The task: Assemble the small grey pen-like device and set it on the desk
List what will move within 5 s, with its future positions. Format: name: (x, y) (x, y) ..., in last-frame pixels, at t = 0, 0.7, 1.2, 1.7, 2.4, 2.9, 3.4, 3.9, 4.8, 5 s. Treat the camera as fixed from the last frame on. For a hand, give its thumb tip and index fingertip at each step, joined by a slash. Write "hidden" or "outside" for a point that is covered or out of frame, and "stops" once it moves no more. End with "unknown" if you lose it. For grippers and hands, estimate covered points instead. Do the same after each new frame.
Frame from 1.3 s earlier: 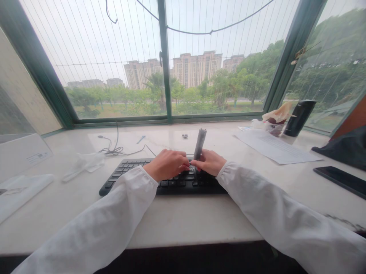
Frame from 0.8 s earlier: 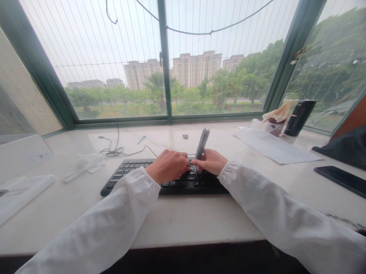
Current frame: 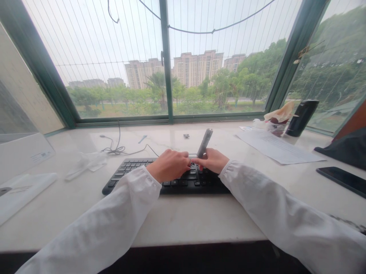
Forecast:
grey pen-like device: (204, 144) (202, 145) (202, 145) (204, 145) (203, 143) (203, 143) (202, 143) (208, 147) (215, 150) (214, 152)
right hand: (192, 161)/(199, 167) (192, 163)/(196, 163) (190, 161)/(195, 164) (194, 159)/(202, 169) (193, 157)/(201, 169) (194, 156)/(201, 165) (194, 157)/(202, 165) (197, 162)/(195, 161) (200, 162)/(197, 159) (197, 166)/(196, 161)

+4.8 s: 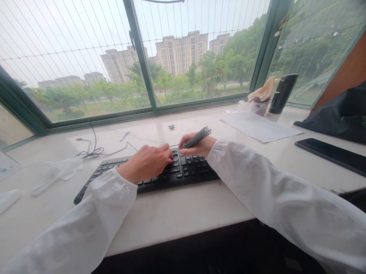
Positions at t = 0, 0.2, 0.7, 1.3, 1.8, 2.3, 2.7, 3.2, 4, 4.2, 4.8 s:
grey pen-like device: (196, 139) (195, 140) (194, 138) (196, 147) (194, 145) (180, 130) (171, 133) (164, 134) (159, 137) stops
left hand: (171, 160)/(168, 158) (171, 159)/(167, 158) (170, 160)/(167, 158) (171, 160)/(167, 158) (171, 160)/(167, 159) (159, 150)/(159, 154) (156, 149)/(154, 152) (156, 145)/(156, 148) (164, 134)/(164, 140) stops
right hand: (181, 153)/(179, 150) (178, 158)/(179, 152) (178, 157)/(178, 153) (185, 159)/(181, 157) (183, 160)/(180, 157) (171, 152)/(173, 142) (169, 153)/(169, 142) (164, 156)/(163, 143) (163, 151)/(169, 153) (171, 155)/(171, 153) (172, 156)/(172, 154)

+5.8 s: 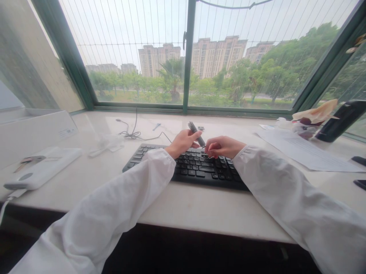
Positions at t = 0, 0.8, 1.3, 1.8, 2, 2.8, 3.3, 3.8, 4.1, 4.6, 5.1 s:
left hand: (203, 132)/(201, 138) (202, 131)/(198, 137) (203, 132)/(198, 138) (203, 133)/(199, 138) (203, 133)/(199, 138) (203, 135)/(199, 139) (206, 138)/(200, 140) (205, 137)/(197, 141) (203, 138)/(197, 141) (203, 135)/(197, 139) (209, 151)/(205, 151)

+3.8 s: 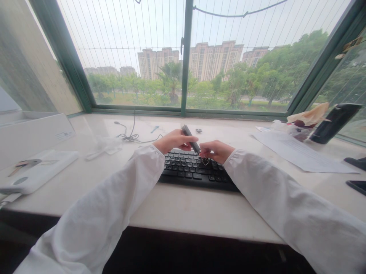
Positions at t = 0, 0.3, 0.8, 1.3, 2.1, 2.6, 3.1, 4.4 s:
grey pen-like device: (190, 139) (190, 140) (192, 138) (191, 137) (191, 138) (190, 137) (190, 137) (196, 130)
left hand: (201, 140)/(194, 144) (199, 140)/(194, 143) (200, 137)/(194, 142) (205, 153)/(202, 154) (205, 156)/(202, 153) (205, 156)/(202, 154) (206, 156)/(202, 154) (205, 140)/(202, 141)
right hand: (202, 156)/(208, 155) (202, 156)/(208, 156) (202, 157)/(207, 156) (204, 158)/(206, 157) (203, 157)/(202, 157) (204, 156)/(202, 157) (203, 157)/(202, 157) (202, 153)/(203, 147)

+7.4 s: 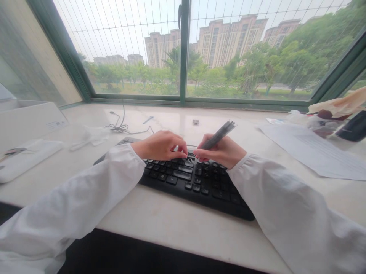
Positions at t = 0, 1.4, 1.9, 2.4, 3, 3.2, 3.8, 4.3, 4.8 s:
grey pen-like device: (216, 137) (245, 120) (241, 120) (238, 122) (236, 124) (234, 125) (215, 138) (213, 137) (211, 136)
right hand: (193, 153)/(200, 152) (215, 124)/(219, 131) (213, 124)/(219, 132) (211, 127)/(217, 133) (209, 129)/(216, 135) (204, 134)/(212, 137) (191, 153)/(197, 149) stops

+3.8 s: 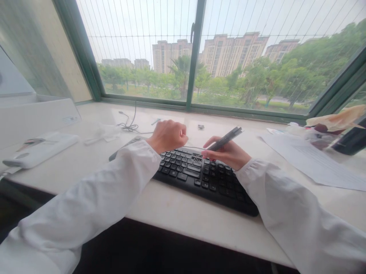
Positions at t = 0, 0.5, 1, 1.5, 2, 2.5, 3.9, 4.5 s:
grey pen-like device: (224, 141) (221, 141) (220, 139) (219, 139) (213, 136) (206, 139) (200, 139) (209, 135)
left hand: (181, 136)/(182, 137) (187, 142)/(179, 146) (185, 142)/(179, 145) (187, 144)/(181, 146) (191, 164)/(181, 154) (190, 165)/(181, 155) (191, 168)/(181, 156) (191, 168)/(180, 156)
right hand: (202, 153)/(206, 151) (202, 154)/(207, 151) (202, 154)/(207, 152) (201, 156)/(207, 152) (196, 152)/(200, 152) (194, 158)/(198, 156) (194, 153)/(197, 151) (198, 149)/(202, 149)

